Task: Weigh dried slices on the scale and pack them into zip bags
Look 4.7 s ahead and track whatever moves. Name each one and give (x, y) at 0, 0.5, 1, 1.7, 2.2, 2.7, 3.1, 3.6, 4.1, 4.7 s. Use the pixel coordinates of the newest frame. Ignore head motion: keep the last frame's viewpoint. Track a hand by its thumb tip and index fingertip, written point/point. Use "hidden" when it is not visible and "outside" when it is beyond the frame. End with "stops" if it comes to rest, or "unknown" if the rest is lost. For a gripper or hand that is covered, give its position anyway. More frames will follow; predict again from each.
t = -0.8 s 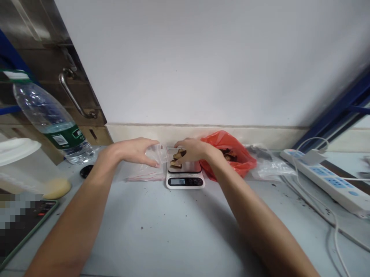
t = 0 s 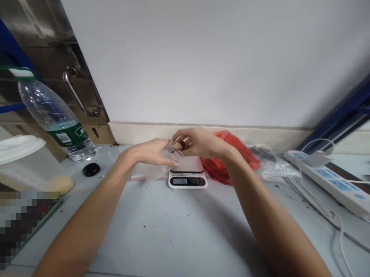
clear zip bag: (162, 159) (177, 158) (194, 153) (186, 153) (184, 150) (188, 155) (185, 151) (199, 143) (271, 157) (272, 163)
bunch of dried slices: (180, 145) (181, 171) (196, 164) (184, 164) (180, 160) (187, 165) (182, 163) (185, 154) hidden hidden
right hand: (181, 154)/(172, 146) (184, 142)/(190, 141) (191, 136)/(202, 133) (191, 133)/(190, 138) (195, 137)/(194, 136) (185, 133)/(186, 139) (201, 133)/(201, 138) (213, 146)/(201, 135) (269, 155)/(258, 139) (224, 159)/(221, 154)

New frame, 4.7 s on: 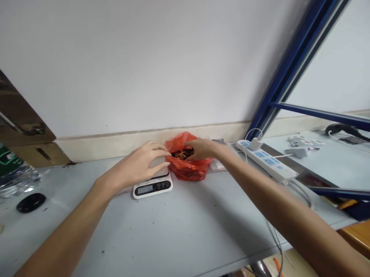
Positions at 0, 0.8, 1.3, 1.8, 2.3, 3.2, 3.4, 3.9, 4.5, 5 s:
clear zip bag: hidden hidden hidden hidden hidden (110, 181) (110, 181) (110, 181) (108, 177) (111, 173)
bunch of dried slices: hidden (186, 148) (145, 151) (147, 162) (142, 170) stops
left hand: (168, 163)/(173, 158) (152, 163)/(158, 161) (135, 167)/(140, 156) unknown
right hand: (186, 160)/(185, 155) (190, 154)/(186, 153) (158, 153)/(149, 151) (160, 162)/(152, 160) (164, 152)/(153, 146) (177, 155)/(181, 155) (177, 152)/(187, 153) (167, 149)/(162, 150) (156, 161)/(145, 157) (128, 160)/(134, 151)

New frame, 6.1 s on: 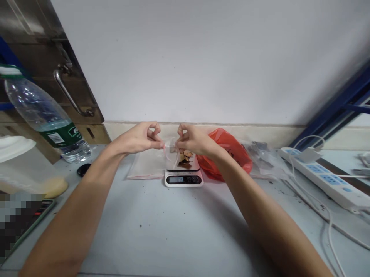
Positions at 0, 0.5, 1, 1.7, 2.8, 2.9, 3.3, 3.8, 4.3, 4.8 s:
clear zip bag: (162, 155) (160, 152) (152, 139) (149, 143) (157, 153) (154, 154) (144, 153) (143, 155) (143, 158) (144, 159)
tan dried slice: hidden hidden hidden hidden (170, 201) (170, 201) (170, 204) (175, 155) (174, 159) (174, 159)
left hand: (165, 147)/(155, 135) (176, 145)/(171, 121) (167, 148)/(162, 126) (161, 153)/(159, 131) (168, 165)/(170, 144) (166, 165)/(168, 145) (155, 162)/(154, 143) (157, 163)/(156, 144) (158, 166)/(156, 146) (158, 167)/(158, 148)
right hand: (177, 146)/(180, 137) (178, 143)/(170, 136) (171, 129)/(176, 132) (174, 152)/(171, 153) (218, 140)/(213, 139) (219, 140)/(213, 139) (169, 212)/(167, 198) (174, 156)/(174, 153) (197, 153)/(192, 152) (202, 159)/(193, 156)

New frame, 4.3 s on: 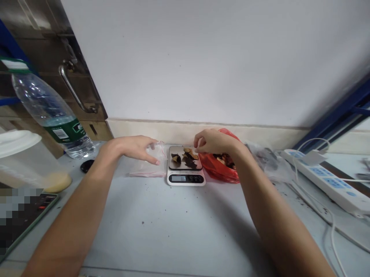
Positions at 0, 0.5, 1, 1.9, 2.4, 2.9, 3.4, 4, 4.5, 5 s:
clear zip bag: (146, 155) (147, 157) (148, 157) (148, 157) (148, 157) (148, 157) (152, 154) (177, 144) (159, 155) (147, 142)
left hand: (162, 164)/(159, 144) (161, 165)/(160, 146) (162, 166)/(160, 146) (162, 166)/(161, 147) (162, 166)/(161, 147) (161, 166)/(160, 147) (164, 163)/(164, 142) (171, 145)/(182, 130) (166, 135)/(186, 140) (165, 150)/(162, 132)
right hand: (201, 152)/(195, 151) (205, 158)/(196, 155) (201, 165)/(197, 159) (208, 153)/(203, 148) (208, 154)/(203, 149) (210, 153)/(204, 148) (234, 132)/(231, 129) (181, 135)/(185, 137) (176, 138)/(180, 140) (185, 147)/(185, 142)

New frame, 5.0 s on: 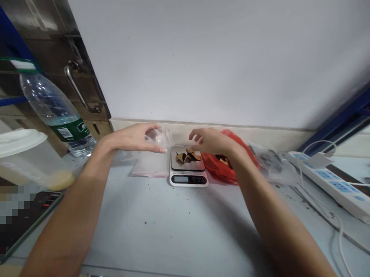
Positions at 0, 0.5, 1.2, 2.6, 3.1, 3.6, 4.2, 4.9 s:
clear zip bag: (150, 142) (155, 157) (163, 154) (162, 152) (175, 167) (188, 165) (183, 176) (200, 148)
bunch of dried slices: (188, 157) (183, 157) (182, 155) (169, 147) (172, 185) (190, 178) (185, 192) (190, 157)
left hand: (168, 150)/(164, 133) (169, 171)/(169, 149) (178, 167)/(174, 146) (177, 152)/(169, 131) (171, 136)/(180, 146) (178, 140)/(172, 148) (179, 147)/(176, 155) (200, 127)/(196, 135)
right hand: (188, 148)/(187, 142) (186, 157)/(183, 158) (184, 157)/(176, 145) (175, 136)/(169, 128) (184, 141)/(187, 142) (193, 143)/(190, 137) (182, 151)/(189, 157) (222, 149)/(220, 147)

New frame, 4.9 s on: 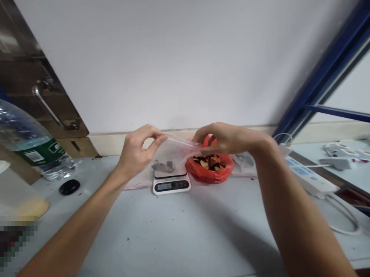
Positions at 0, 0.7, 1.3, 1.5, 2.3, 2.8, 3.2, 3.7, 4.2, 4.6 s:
clear zip bag: (172, 156) (243, 156) (247, 156) stops
clear zip bag: hidden (134, 171) (134, 171) (134, 171) (134, 171) (134, 171) (136, 176) (136, 172) (144, 168) (141, 168)
bunch of dried slices: (164, 166) (239, 145) (237, 146) (237, 146) (237, 146) (237, 146) (237, 146) hidden hidden hidden
bunch of dried slices: hidden hidden (198, 162) (200, 160) (168, 158) (169, 163) stops
left hand: (169, 137)/(168, 144) (200, 169)/(200, 168) (177, 178)/(183, 172) (170, 180)/(177, 175) (151, 173)/(153, 168) (149, 172)/(151, 168) (146, 183)/(143, 183) (140, 167)/(146, 156) (147, 168)/(146, 159) (144, 167)/(145, 169)
right hand: (194, 154)/(194, 152) (239, 163)/(231, 147) (202, 169)/(192, 159) (205, 165)/(195, 161) (169, 162)/(159, 163) (170, 155)/(165, 157) (179, 146)/(172, 147) (201, 152)/(200, 156) (203, 156)/(200, 157) (200, 163)/(198, 161)

